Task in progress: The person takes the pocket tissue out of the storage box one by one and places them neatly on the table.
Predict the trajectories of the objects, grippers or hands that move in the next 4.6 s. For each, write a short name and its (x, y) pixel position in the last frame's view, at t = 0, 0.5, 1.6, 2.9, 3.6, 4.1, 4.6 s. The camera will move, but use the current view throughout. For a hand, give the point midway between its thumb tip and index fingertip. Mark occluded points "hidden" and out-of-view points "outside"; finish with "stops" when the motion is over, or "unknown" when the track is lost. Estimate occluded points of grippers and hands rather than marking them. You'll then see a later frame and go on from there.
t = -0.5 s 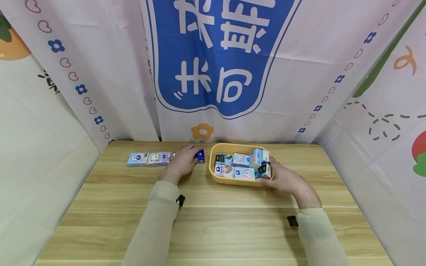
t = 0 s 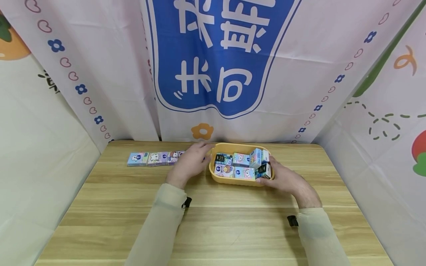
light blue cartoon tissue pack: (244, 173) (244, 173) (250, 174) (247, 166) (244, 169) (229, 164) (213, 163)
left hand: (207, 151) (222, 157) (244, 170) (244, 170) (238, 161) (223, 157) (206, 158)

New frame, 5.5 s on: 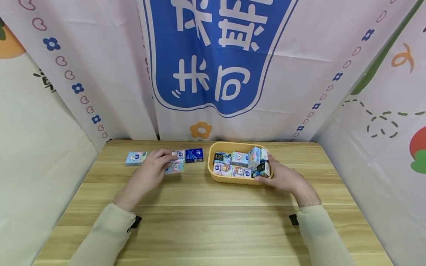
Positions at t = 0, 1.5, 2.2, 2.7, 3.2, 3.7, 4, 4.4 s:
light blue cartoon tissue pack: (174, 167) (132, 174) (133, 175) (135, 173) (133, 173) stops
left hand: (168, 161) (127, 169) (130, 175) (131, 173) (150, 169) (172, 166) (186, 165) (201, 165)

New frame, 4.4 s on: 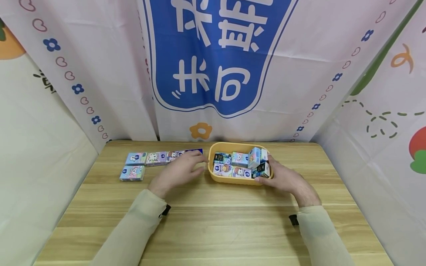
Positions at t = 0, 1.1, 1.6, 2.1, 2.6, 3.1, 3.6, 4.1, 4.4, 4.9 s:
black and teal floral tissue pack: (222, 158) (228, 159) (229, 160) (230, 159) (230, 156) (227, 154) (218, 153) (204, 158) (195, 159) (181, 164)
left hand: (201, 166) (225, 162) (224, 161) (225, 161) (226, 157) (223, 152) (215, 151) (201, 155) (193, 157) (179, 163)

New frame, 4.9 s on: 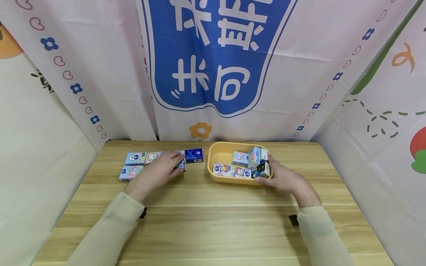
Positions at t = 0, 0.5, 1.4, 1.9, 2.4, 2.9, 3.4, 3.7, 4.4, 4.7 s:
black and teal floral tissue pack: (180, 164) (169, 169) (159, 173) (158, 172) (155, 172) (151, 172) stops
left hand: (178, 163) (168, 166) (156, 171) (155, 172) (168, 170) (186, 165) (200, 164) (207, 165) (223, 169) (223, 172)

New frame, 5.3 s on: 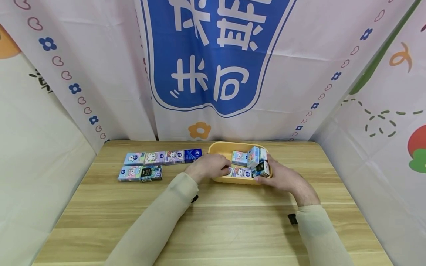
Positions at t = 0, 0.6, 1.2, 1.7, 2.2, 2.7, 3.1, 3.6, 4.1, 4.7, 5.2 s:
lilac tissue pack with orange cartoon: (227, 171) (227, 170) (224, 168) (219, 163) (205, 164) (191, 164) (183, 167) (177, 170) stops
left hand: (222, 172) (226, 169) (224, 164) (219, 158) (206, 158) (192, 158) (184, 161) (178, 165) (176, 166) (175, 168) (181, 165)

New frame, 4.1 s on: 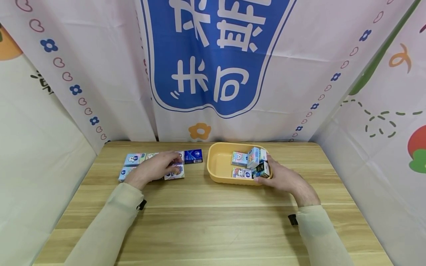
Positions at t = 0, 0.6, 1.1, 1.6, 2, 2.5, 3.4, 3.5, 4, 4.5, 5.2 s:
lilac tissue pack with red cartoon: (242, 174) (242, 174) (242, 174) (242, 174) (242, 174) (242, 174) (244, 173) (244, 173) (244, 173) (241, 173) (230, 170)
left hand: (176, 167) (175, 168) (181, 166) (199, 163) (212, 165) (225, 168) (238, 173) (239, 172) (238, 171) (237, 171) (227, 164)

